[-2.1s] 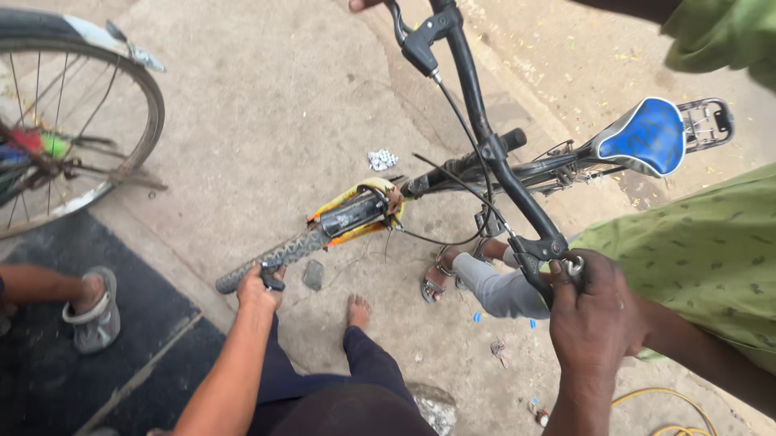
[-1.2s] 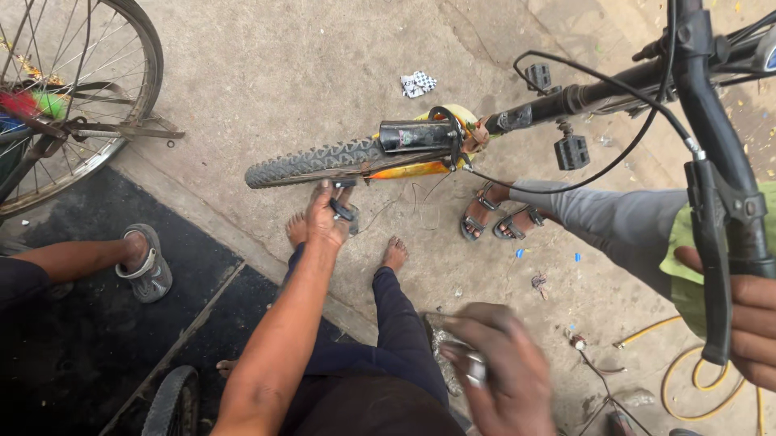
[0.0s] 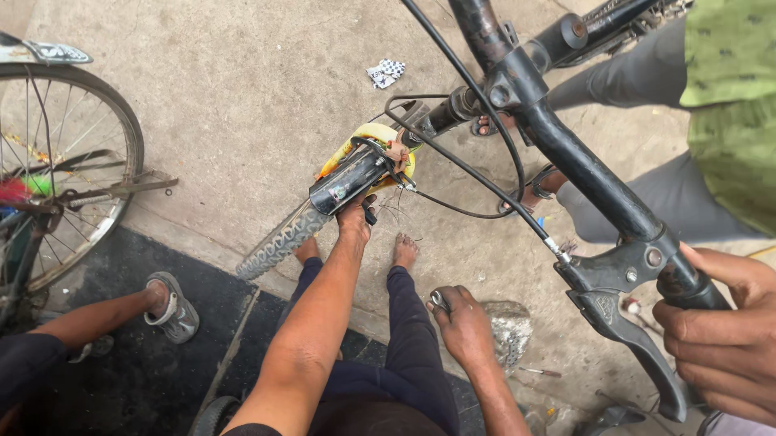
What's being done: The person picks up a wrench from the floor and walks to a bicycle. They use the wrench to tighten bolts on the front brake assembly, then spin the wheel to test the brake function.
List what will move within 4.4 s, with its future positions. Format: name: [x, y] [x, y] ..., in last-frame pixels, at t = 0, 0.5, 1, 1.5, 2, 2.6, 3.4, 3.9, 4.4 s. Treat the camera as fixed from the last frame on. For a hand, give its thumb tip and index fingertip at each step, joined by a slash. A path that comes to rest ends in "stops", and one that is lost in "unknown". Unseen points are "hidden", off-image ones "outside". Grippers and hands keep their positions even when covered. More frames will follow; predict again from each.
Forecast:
small steel wrench: [439, 300] [407, 222] [414, 226] [421, 229] [420, 271] [409, 342] [397, 245] [380, 202] [376, 191]
black brake pad: [369, 214] [377, 213] [378, 213] [380, 221] [382, 223] [382, 222] [373, 215] [368, 222] [371, 209]
left hand: [369, 176]/[360, 173] [382, 174]/[378, 169] [387, 176]/[382, 174] [394, 183]/[388, 179] [400, 186]/[397, 183] [403, 186]/[408, 185] [394, 191]/[395, 191] [383, 201]/[387, 191] [385, 190]/[394, 182]
right hand: [430, 306]/[437, 295] [388, 220]/[390, 222] [395, 178]/[395, 180] [403, 222]/[397, 213] [405, 269]/[403, 265] [398, 339]/[396, 331] [387, 238]/[386, 239] [381, 207]/[382, 205] [383, 196]/[381, 191]

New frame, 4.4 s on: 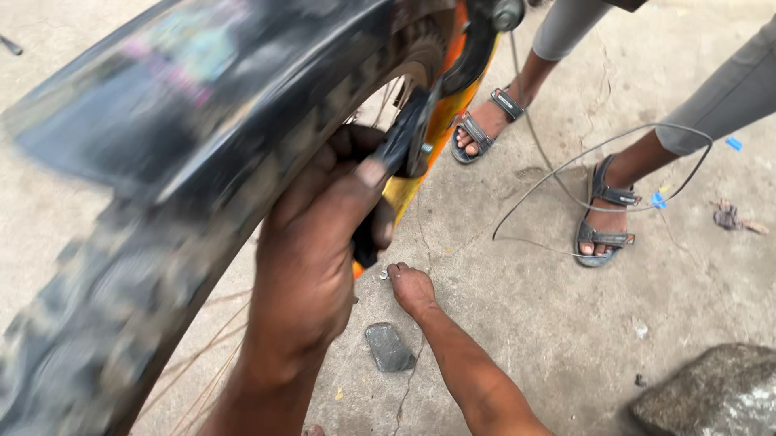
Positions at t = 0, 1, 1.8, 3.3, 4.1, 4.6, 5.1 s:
small steel wrench: [384, 275] [390, 279] [438, 216] [467, 83] [487, 80] [482, 77] [518, 67]
black brake pad: [365, 245] [395, 220] [387, 191] [387, 170] [398, 172] stops
left hand: [370, 171]/[384, 156] [378, 156]/[389, 178] [373, 107]/[372, 74] [373, 78]/[375, 54] [386, 82]/[387, 60] stops
right hand: [398, 277]/[392, 272] [390, 277]/[389, 273] [418, 226]/[420, 228] [423, 80]/[429, 72] [447, 70]/[432, 75] [437, 75]/[437, 65] [471, 67]/[464, 46]

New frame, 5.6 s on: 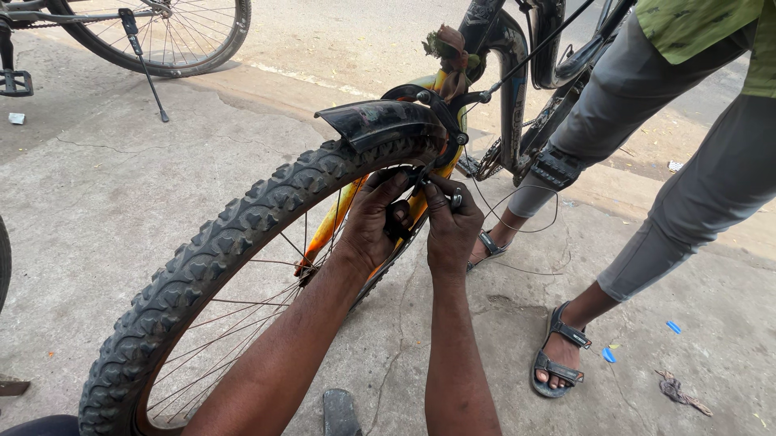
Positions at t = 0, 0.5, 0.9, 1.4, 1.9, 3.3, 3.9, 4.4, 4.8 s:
small steel wrench: [456, 200] [438, 197] [441, 202] [430, 191] [432, 181] [426, 181] [435, 213] [456, 186] [460, 186]
right hand: [428, 186]/[428, 178] [420, 184]/[428, 188] [428, 205]/[432, 188] [417, 180]/[423, 184] [416, 169]/[423, 181] [430, 178]/[430, 176] [436, 189]/[437, 181] [472, 189]/[480, 182] [478, 191]/[484, 186]

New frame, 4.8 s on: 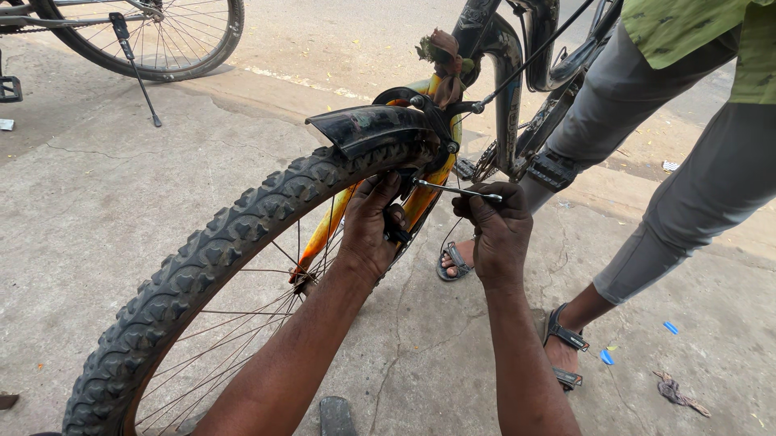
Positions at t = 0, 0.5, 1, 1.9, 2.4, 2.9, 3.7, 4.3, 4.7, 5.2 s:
small steel wrench: [458, 190] [439, 195] [424, 229] [436, 192] [434, 214] [474, 103] [448, 136] [438, 65] [482, 102] [443, 80]
left hand: [394, 177]/[395, 173] [393, 174]/[393, 173] [395, 174]/[398, 171] [393, 172]/[396, 172] [399, 173]/[402, 166] [405, 173]/[412, 168] [410, 174]/[418, 173] stops
right hand: [476, 196]/[483, 190] [463, 202]/[459, 214] [431, 243]/[421, 247] [452, 197]/[447, 204] [451, 242]/[435, 247] [506, 114]/[506, 110] [468, 146]/[470, 136] [447, 43]/[446, 40] [496, 113]/[494, 109] [450, 67]/[450, 64]

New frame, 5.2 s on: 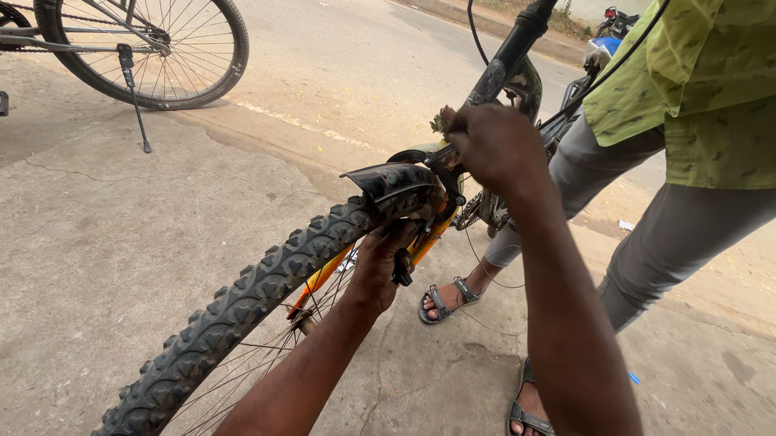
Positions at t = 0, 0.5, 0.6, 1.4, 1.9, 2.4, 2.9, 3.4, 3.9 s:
small steel wrench: [445, 151] [446, 150] [447, 143] [445, 147] [439, 145] [490, 173] [438, 149] [441, 192] [451, 153]
right hand: [452, 142]/[451, 139] [462, 141]/[456, 136] [454, 130]/[449, 126] [456, 134]/[453, 132] [446, 129]/[447, 123] [506, 188]/[508, 186] [448, 128]/[450, 122] [445, 212]/[445, 208] [470, 143]/[475, 136]

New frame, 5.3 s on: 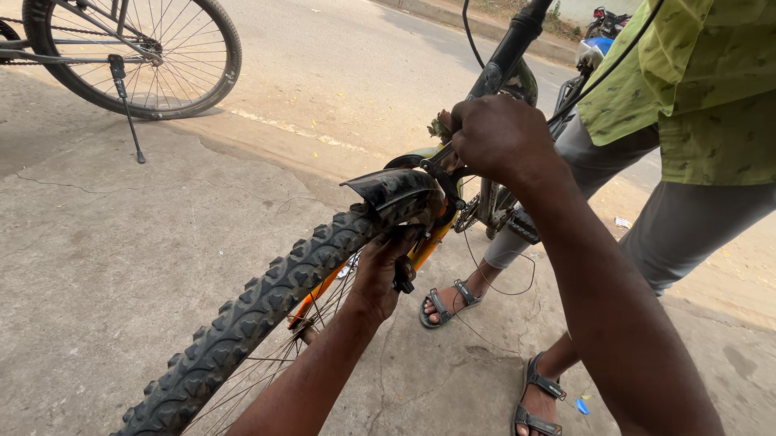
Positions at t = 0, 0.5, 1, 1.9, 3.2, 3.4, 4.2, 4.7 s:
small steel wrench: [440, 154] [446, 183] [452, 158] [497, 179] [458, 164] [447, 158] [455, 168] [438, 148]
right hand: [462, 141]/[461, 137] [455, 188]/[457, 185] [477, 151]/[477, 144] [498, 199]/[494, 192] [484, 170]/[480, 162] [462, 153]/[458, 147] [473, 157]/[465, 153] [447, 122]/[435, 122]

